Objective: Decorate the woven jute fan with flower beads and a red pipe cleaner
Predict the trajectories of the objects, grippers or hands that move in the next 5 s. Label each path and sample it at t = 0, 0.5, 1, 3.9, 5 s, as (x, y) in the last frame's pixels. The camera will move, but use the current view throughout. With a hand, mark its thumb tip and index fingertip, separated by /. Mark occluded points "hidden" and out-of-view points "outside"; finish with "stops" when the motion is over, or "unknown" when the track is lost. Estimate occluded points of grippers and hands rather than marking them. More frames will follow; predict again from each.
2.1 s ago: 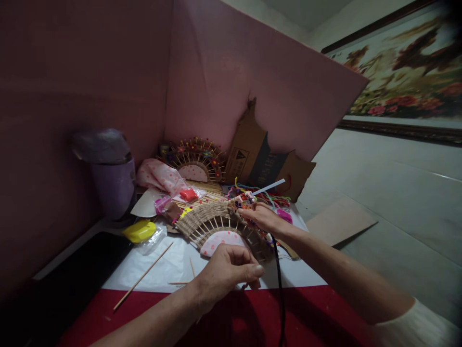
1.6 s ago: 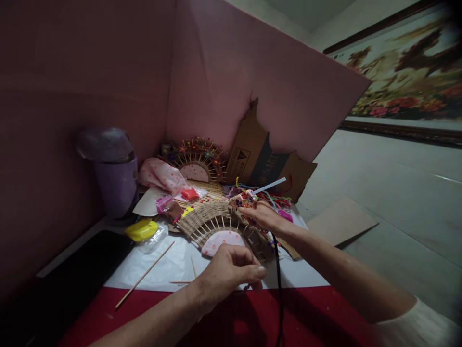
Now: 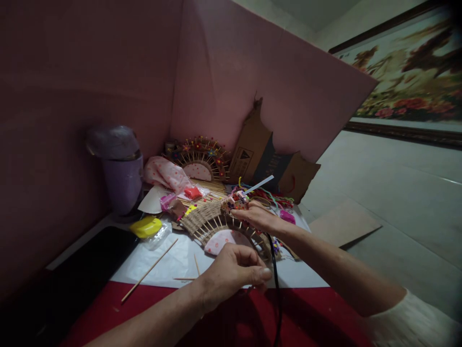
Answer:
floral-patterned hot glue gun: (237, 202) (237, 205) (233, 203) (315, 233) (308, 261)
dark red pipe cleaner: (250, 290) (249, 291) hidden (256, 280) (246, 204)
left hand: (275, 272)/(267, 280) (275, 274)/(267, 281) (277, 275)/(267, 282) (269, 261)/(262, 271) (266, 191)/(257, 196)
right hand: (231, 211)/(246, 222) (232, 215)/(245, 224) (227, 213)/(242, 225) (308, 238)/(309, 239) (249, 207)/(240, 204)

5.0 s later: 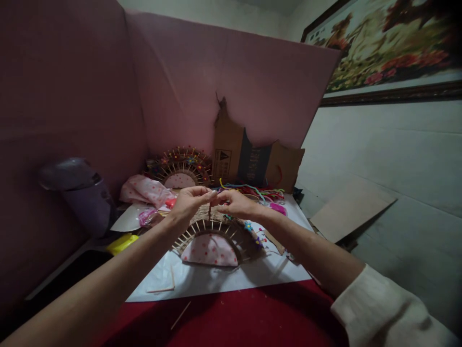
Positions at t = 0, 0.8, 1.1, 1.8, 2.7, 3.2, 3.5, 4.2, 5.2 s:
dark red pipe cleaner: (210, 208) (214, 198) (216, 196) (217, 198) (212, 200) (209, 205) (207, 206) (203, 210) (200, 212)
left hand: (219, 193)/(216, 199) (223, 182)/(218, 190) (225, 180)/(219, 188) (225, 180)/(219, 188) (217, 184)/(211, 191) (207, 194)/(204, 200) (204, 198)/(201, 204) unknown
right hand: (219, 210)/(211, 209) (226, 204)/(219, 205) (226, 207)/(219, 209) (220, 215)/(215, 217) (230, 207)/(217, 207) (225, 210)/(214, 209) (224, 212)/(211, 209) (221, 214)/(206, 210) (214, 217)/(202, 213)

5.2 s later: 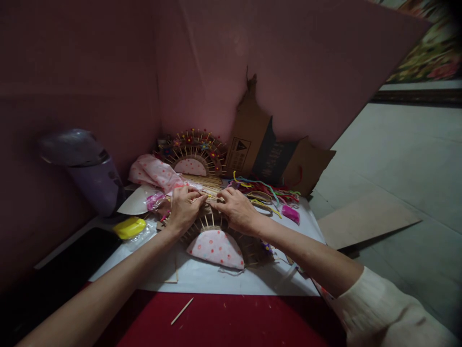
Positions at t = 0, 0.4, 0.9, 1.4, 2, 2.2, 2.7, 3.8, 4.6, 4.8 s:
left hand: (205, 195)/(204, 199) (205, 196)/(204, 200) (205, 205)/(205, 205) (205, 212)/(206, 211) (203, 213)/(205, 213) (203, 213)/(203, 213) (193, 202)/(196, 197) (196, 213)/(204, 210) (190, 215)/(204, 209) (194, 214)/(207, 209)
right hand: (224, 212)/(211, 207) (224, 212)/(211, 207) (223, 213)/(207, 208) (223, 209)/(208, 206) (222, 215)/(208, 212) (222, 214)/(207, 211) (219, 215)/(206, 213) (221, 206)/(212, 207) (237, 208)/(225, 206) (238, 211)/(221, 206)

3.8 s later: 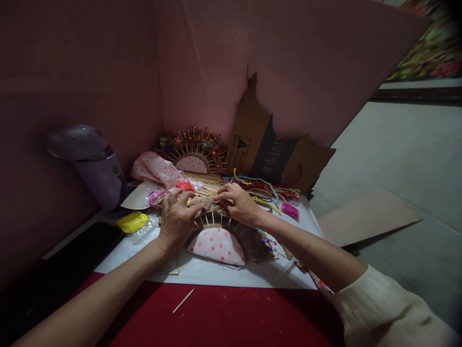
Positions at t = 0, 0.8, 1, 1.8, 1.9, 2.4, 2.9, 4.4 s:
floral-patterned hot glue gun: (303, 267) (303, 267) (303, 267) (303, 267) (303, 267) hidden hidden (306, 252)
dark red pipe cleaner: (208, 207) (213, 204) (214, 204) (222, 203) (225, 204) (221, 206) (214, 204) (214, 204)
left hand: (196, 208)/(205, 205) (191, 210)/(205, 205) (195, 209)/(208, 204) (209, 208)/(222, 203) (213, 209)/(224, 205) (211, 211)/(221, 207) (195, 204)/(203, 199) (226, 204)/(225, 205)
right hand: (221, 202)/(212, 202) (237, 204)/(225, 202) (238, 207)/(221, 202) (240, 209)/(225, 201) (242, 210)/(226, 202) (239, 219)/(223, 211) (239, 219)/(223, 212) (307, 265)/(311, 255)

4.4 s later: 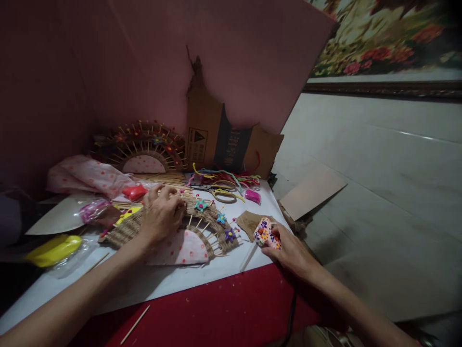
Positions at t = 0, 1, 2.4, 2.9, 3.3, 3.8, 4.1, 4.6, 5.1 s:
floral-patterned hot glue gun: (266, 233) (296, 213) (206, 205) (199, 206) (198, 207) (198, 205) (199, 202) (231, 181) (246, 199)
dark red pipe cleaner: (173, 207) (173, 207) (182, 206) stops
small brown cardboard scrap: (249, 224) (261, 223) (239, 223) stops
left hand: (184, 204)/(183, 206) (245, 239)/(245, 238) (177, 206)/(178, 207) (177, 205)/(178, 206) (178, 206)/(177, 207) (177, 206)/(177, 207) (177, 206)/(177, 208) (178, 206)/(178, 207) (181, 207)/(180, 209)
right hand: (266, 246)/(269, 235) (299, 221)/(292, 218) (202, 216)/(208, 227) (198, 216)/(205, 226) (197, 216)/(204, 227) (196, 215)/(201, 225) (196, 210)/(199, 220) (226, 191)/(224, 196) unknown

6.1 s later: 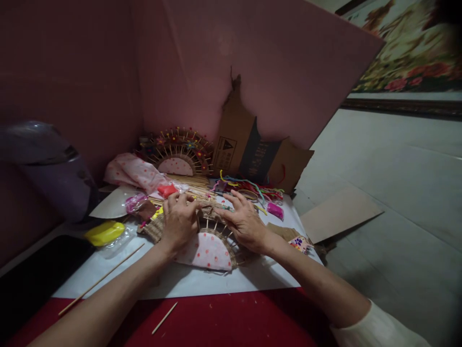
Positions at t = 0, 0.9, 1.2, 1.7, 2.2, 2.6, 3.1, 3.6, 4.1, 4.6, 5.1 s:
left hand: (196, 211)/(202, 209) (203, 217)/(210, 216) (203, 215)/(211, 215) (203, 217)/(211, 217) (200, 214)/(207, 213) (198, 213)/(206, 212) (196, 201)/(196, 202) (199, 212)/(200, 216) (187, 196)/(187, 200) (171, 185)/(173, 199) (177, 189)/(177, 201)
right hand: (226, 218)/(215, 211) (223, 216)/(211, 210) (227, 220)/(210, 210) (229, 210)/(211, 205) (226, 217)/(210, 212) (225, 217)/(209, 211) (227, 219)/(210, 213) (229, 207)/(220, 204) (220, 206)/(218, 209) (192, 208)/(192, 210) (194, 198)/(194, 204)

